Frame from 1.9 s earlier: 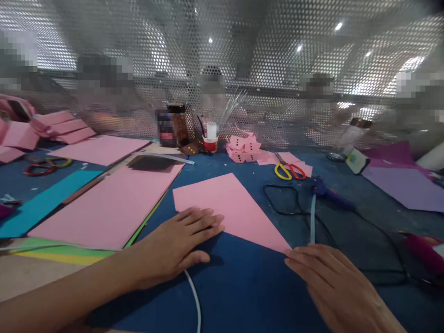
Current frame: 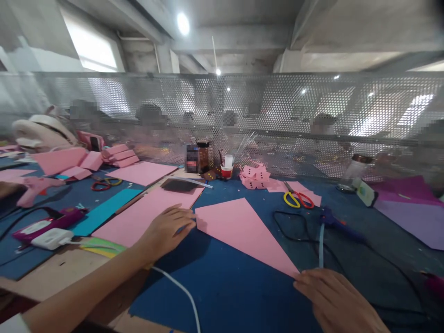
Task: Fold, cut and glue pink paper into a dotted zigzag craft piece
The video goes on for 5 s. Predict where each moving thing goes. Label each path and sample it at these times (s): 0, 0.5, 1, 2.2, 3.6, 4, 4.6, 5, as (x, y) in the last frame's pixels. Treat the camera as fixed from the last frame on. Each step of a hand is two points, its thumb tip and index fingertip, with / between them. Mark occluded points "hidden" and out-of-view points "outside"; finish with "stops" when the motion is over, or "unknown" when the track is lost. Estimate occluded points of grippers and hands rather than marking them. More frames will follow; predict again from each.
folded pink paper sheet: (240, 228) (240, 228) (239, 224) (236, 214) (212, 245) (225, 229) (244, 268) (244, 278)
left hand: (194, 225)/(199, 223) (209, 212)/(212, 201) (210, 212)/(212, 204) (205, 201)/(205, 195) (204, 210)/(211, 209) (208, 206)/(209, 207) (218, 220)/(217, 218) (218, 224)/(224, 216)
right hand: (323, 296)/(297, 286) (320, 293)/(295, 283) (313, 283)/(292, 268) (287, 233)/(285, 234) (238, 181)/(236, 181) (247, 175)/(248, 179) (250, 221)/(254, 229) (250, 232)/(253, 236)

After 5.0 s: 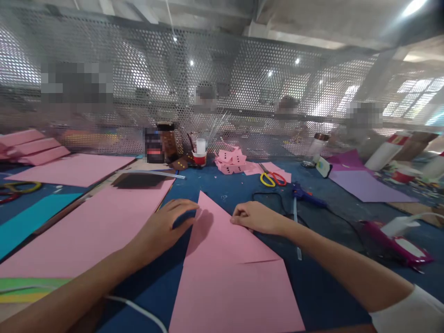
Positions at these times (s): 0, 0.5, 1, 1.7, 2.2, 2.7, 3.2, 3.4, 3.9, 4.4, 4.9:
left hand: (196, 219)/(201, 210) (206, 221)/(214, 209) (209, 221)/(211, 209) (208, 222)/(207, 210) (208, 222)/(207, 209) (208, 222)/(207, 210) (208, 222)/(207, 211) (207, 222)/(207, 211) (208, 222)/(208, 209) stops
right hand: (232, 220)/(235, 224) (232, 220)/(226, 216) (218, 203)/(211, 201) (208, 196)/(201, 194) (207, 196)/(202, 194) (211, 197)/(204, 196) (213, 198)/(208, 200) (214, 198)/(209, 201) (217, 202)/(214, 205) (225, 207)/(219, 212) (231, 213)/(225, 216)

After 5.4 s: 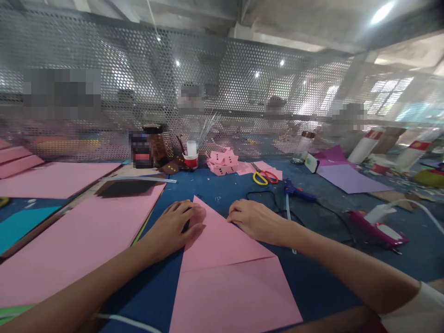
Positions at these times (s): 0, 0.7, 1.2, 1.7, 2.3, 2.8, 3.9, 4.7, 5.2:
left hand: (202, 225)/(203, 214) (202, 226)/(204, 211) (202, 226)/(204, 211) (203, 226)/(204, 210) (201, 225)/(202, 209) (201, 226)/(203, 209) (202, 226)/(202, 208) (202, 230)/(208, 218) (206, 238)/(213, 227)
right hand: (235, 220)/(229, 224) (244, 228)/(238, 230) (248, 231)/(240, 232) (254, 235)/(247, 236) (266, 244)/(257, 244) (277, 250)/(265, 251) (295, 267)/(281, 264) (299, 323)/(281, 286) (295, 330)/(278, 281)

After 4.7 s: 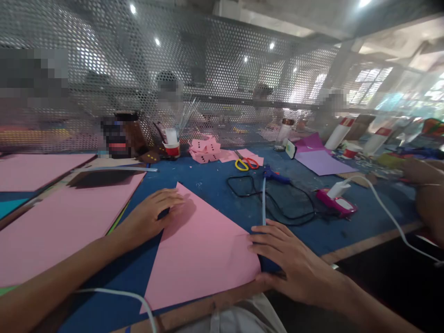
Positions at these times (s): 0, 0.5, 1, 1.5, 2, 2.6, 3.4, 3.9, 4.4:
folded pink paper sheet: (199, 248) (201, 246) (196, 238) (198, 237) (200, 236) (200, 240) (201, 207) stops
left hand: (180, 212)/(187, 203) (184, 219)/(192, 210) (182, 216)/(190, 209) (179, 212)/(187, 210) (175, 209)/(182, 203) (179, 215)/(181, 205) (170, 200)/(174, 194) (177, 215)/(184, 213) (181, 238)/(190, 213)
right hand: (260, 277)/(248, 252) (256, 283)/(246, 248) (252, 251)/(247, 246) (229, 224)/(228, 210) (225, 222)/(219, 210) (209, 204)/(209, 202) (206, 179)/(208, 183) (218, 216)/(209, 197) (225, 220)/(217, 206)

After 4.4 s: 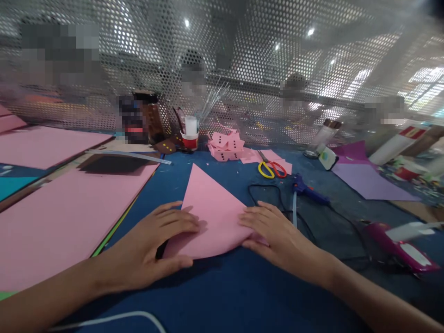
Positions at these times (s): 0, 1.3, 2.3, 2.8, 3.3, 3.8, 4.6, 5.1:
folded pink paper sheet: (215, 218) (218, 216) (217, 220) (216, 219) (215, 216) (215, 206) stops
left hand: (189, 260)/(203, 229) (175, 233)/(194, 223) (173, 237)/(193, 228) (169, 233)/(190, 227) (175, 231)/(188, 226) (187, 224)/(184, 222) (191, 220)/(177, 228) (182, 217)/(176, 192)
right hand: (246, 246)/(237, 224) (269, 236)/(253, 230) (272, 238)/(256, 229) (272, 229)/(258, 226) (268, 226)/(260, 226) (260, 220)/(261, 222) (260, 219)/(267, 225) (258, 219)/(268, 226)

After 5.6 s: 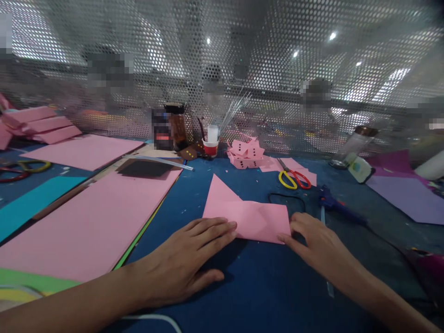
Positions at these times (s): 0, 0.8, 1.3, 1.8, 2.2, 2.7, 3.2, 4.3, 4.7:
right hand: (282, 233)/(292, 241) (282, 232)/(293, 242) (282, 233)/(295, 243) (282, 232)/(294, 242) (282, 233)/(295, 242) (283, 233)/(295, 242) (285, 233)/(294, 237) (247, 234)/(244, 233) (265, 238)/(258, 235)

